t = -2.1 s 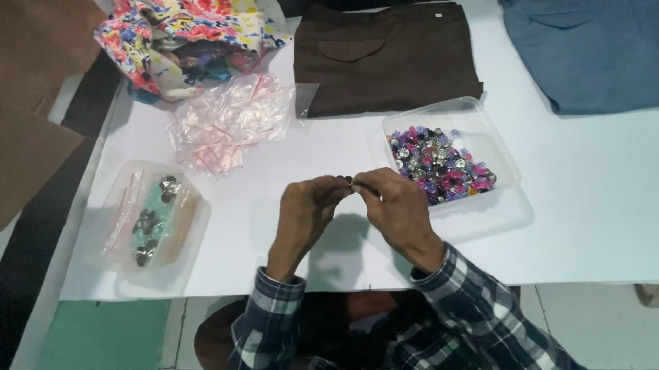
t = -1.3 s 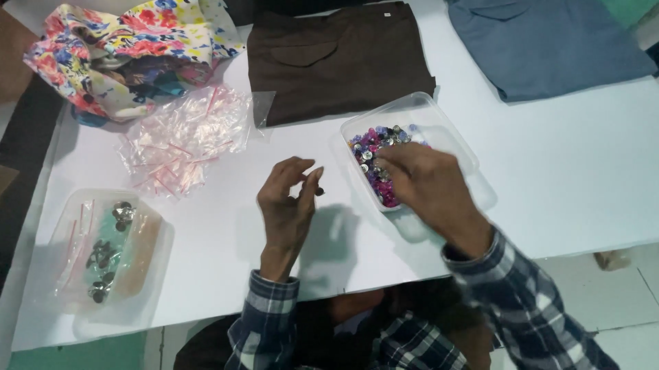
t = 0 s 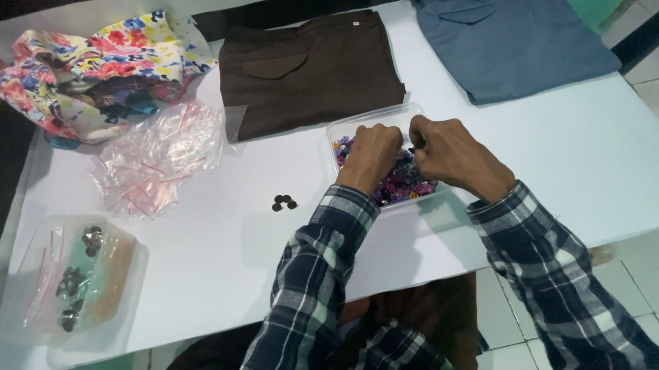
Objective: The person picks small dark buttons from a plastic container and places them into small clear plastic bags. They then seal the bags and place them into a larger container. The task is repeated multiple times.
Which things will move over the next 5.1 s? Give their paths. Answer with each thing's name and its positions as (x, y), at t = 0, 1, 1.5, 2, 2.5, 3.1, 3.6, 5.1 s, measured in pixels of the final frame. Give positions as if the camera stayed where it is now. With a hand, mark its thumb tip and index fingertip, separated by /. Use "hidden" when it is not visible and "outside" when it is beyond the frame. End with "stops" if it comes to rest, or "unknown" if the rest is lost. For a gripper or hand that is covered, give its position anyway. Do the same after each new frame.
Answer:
small dark button: hidden hidden hidden hidden hidden hidden (383, 147) (284, 220)
left hand: (388, 147)/(393, 149) (391, 150)/(400, 146) (372, 157)/(377, 149) (356, 152)/(366, 152) (354, 146)/(365, 148) (368, 152)/(380, 148) (373, 151)/(384, 144) (267, 220)/(261, 209)
right hand: (420, 153)/(414, 140) (415, 137)/(405, 125) (411, 152)/(405, 150) (396, 161)/(396, 159) (392, 161)/(389, 158) (385, 157)/(377, 154) (387, 154)/(378, 151) (296, 223)/(289, 210)

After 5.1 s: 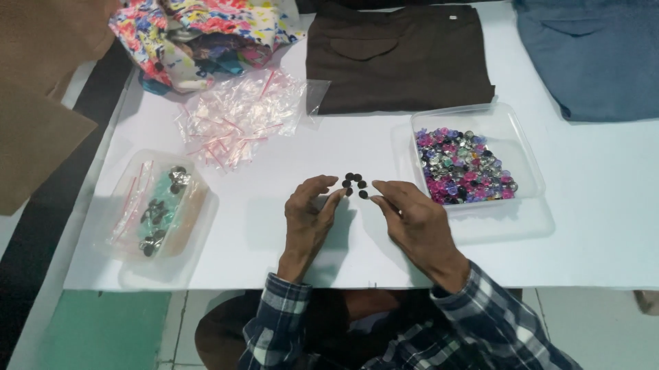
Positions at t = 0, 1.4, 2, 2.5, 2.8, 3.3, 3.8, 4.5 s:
left hand: (342, 192)/(338, 180) (444, 146)/(457, 140) (451, 128)/(460, 122) (450, 129)/(456, 121) (452, 131)/(459, 119) (451, 124)/(461, 116) stops
right hand: (374, 199)/(371, 186) (474, 156)/(469, 154) (480, 130)/(468, 126) (470, 139)/(460, 135) (478, 133)/(466, 133) (475, 148)/(467, 147) (471, 150)/(460, 143) (474, 128)/(469, 116)

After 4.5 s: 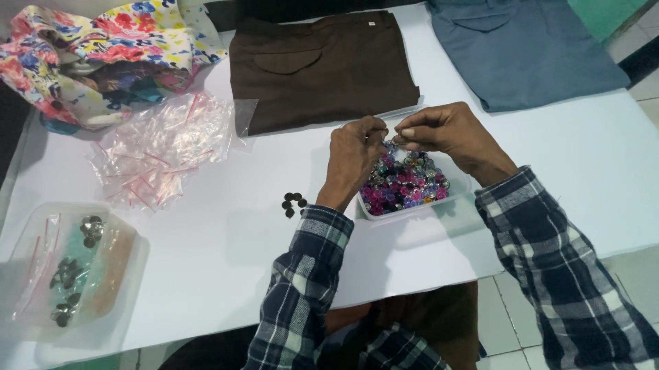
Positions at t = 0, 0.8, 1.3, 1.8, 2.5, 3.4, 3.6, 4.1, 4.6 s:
small clear zip bag: hidden hidden hidden hidden hidden (160, 154) (179, 155) (204, 159) (224, 163)
small dark button: hidden (386, 134) (292, 238) (291, 226) hidden hidden hidden (271, 233) (271, 233)
small dark button: (397, 131) (393, 131) (302, 235) (299, 224) hidden hidden hidden (282, 233) (282, 233)
left hand: (382, 134)/(387, 126) (382, 135)/(393, 126) (293, 239)/(301, 229) (296, 222)/(300, 219) (173, 211)/(172, 194) (156, 208)/(140, 193) (153, 196)/(135, 192) (204, 179)/(197, 164) (219, 177)/(219, 175)
right hand: (402, 138)/(397, 126) (396, 138)/(389, 124) (317, 234)/(305, 229) (311, 223)/(306, 219) (187, 189)/(182, 180) (148, 159)/(142, 155) (162, 164)/(163, 161) (221, 170)/(204, 166) (224, 186)/(210, 186)

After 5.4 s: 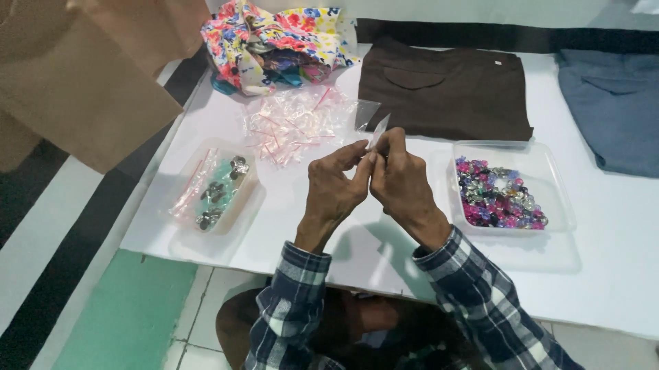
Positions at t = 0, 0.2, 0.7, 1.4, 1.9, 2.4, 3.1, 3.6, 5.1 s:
small clear zip bag: (378, 134) (382, 127) (383, 139) (368, 147) (367, 142) (363, 161) (352, 165) (355, 173) (366, 181)
small dark button: (395, 208) (395, 208) (395, 208) (395, 208) (395, 208) (395, 208) (395, 207) (395, 206) (365, 167)
small dark button: (393, 214) (393, 214) (393, 214) (393, 214) (393, 214) (393, 214) (393, 214) (394, 212) (364, 169)
left hand: (371, 157)/(369, 142) (371, 152)/(371, 139) (358, 150)/(370, 140) (348, 157)/(357, 151) (359, 159)/(366, 150) (346, 164)/(351, 165) (332, 160)/(343, 163) (337, 174)/(347, 164) (354, 167)/(367, 163)
right hand: (380, 155)/(380, 149) (379, 156)/(372, 151) (377, 161)/(366, 156) (377, 157)/(366, 157) (379, 159)/(372, 161) (380, 170)/(372, 173) (366, 174)/(355, 157) (393, 213)/(393, 203) (373, 174)/(364, 173)

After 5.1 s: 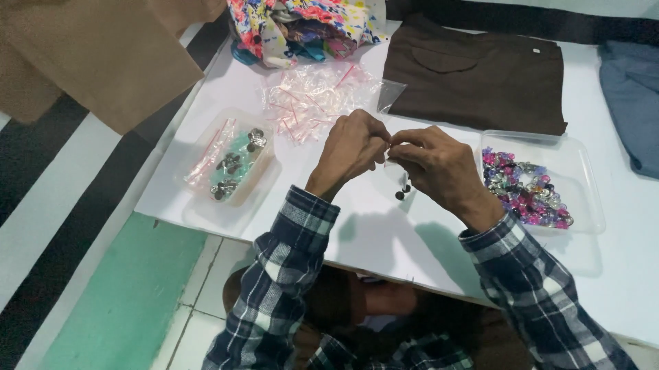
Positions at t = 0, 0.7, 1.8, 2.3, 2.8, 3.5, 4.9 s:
small clear zip bag: (389, 162) (379, 139) (388, 161) (390, 168) (377, 164) (393, 167) (395, 168)
small dark button: (405, 179) (405, 179) (405, 179) (405, 179) (400, 179) (397, 141) hidden
small dark button: hidden (418, 182) (407, 140) hidden hidden hidden hidden
small dark button: (406, 189) (406, 189) (406, 189) (406, 189) (400, 184) (397, 142) hidden
small dark button: (399, 195) (399, 195) (399, 195) (399, 195) (399, 195) (399, 195) (404, 147)
left hand: (378, 146)/(392, 143) (361, 137)/(372, 131) (375, 146)/(383, 144) (381, 143)/(388, 145) (367, 147)/(375, 144) (384, 141)/(393, 142) (385, 150)/(393, 149)
right hand: (398, 155)/(389, 153) (425, 164)/(418, 152) (410, 144)/(408, 131) (405, 154)/(395, 144) (401, 182)/(394, 173) (404, 144)/(395, 137) (408, 152)/(404, 142)

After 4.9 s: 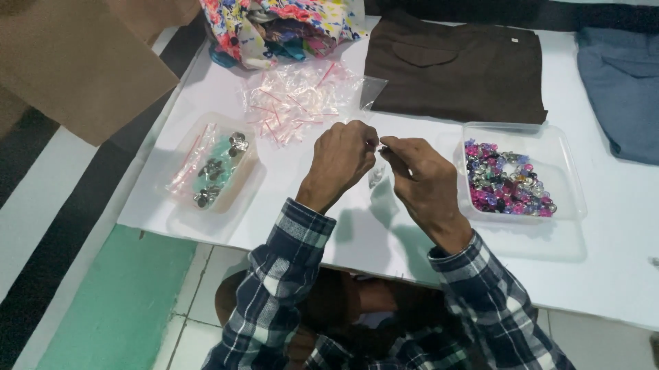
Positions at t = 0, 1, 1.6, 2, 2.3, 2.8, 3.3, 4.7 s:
small clear zip bag: (377, 168) (382, 169) (370, 178) (359, 176) (320, 167) (205, 155) (215, 151) (228, 149)
left hand: (365, 150)/(374, 149) (380, 152)/(386, 141) (377, 162)/(376, 158) (365, 162)/(367, 160) (309, 149)/(310, 144) (184, 151)/(178, 137) (214, 156)/(218, 147) (473, 170)/(493, 167)
right hand: (387, 151)/(382, 142) (388, 165)/(383, 157) (378, 163)/(375, 162) (372, 167)/(369, 154) (325, 181)/(325, 168) (235, 155)/(231, 131) (233, 176)/(222, 162) (514, 176)/(504, 173)

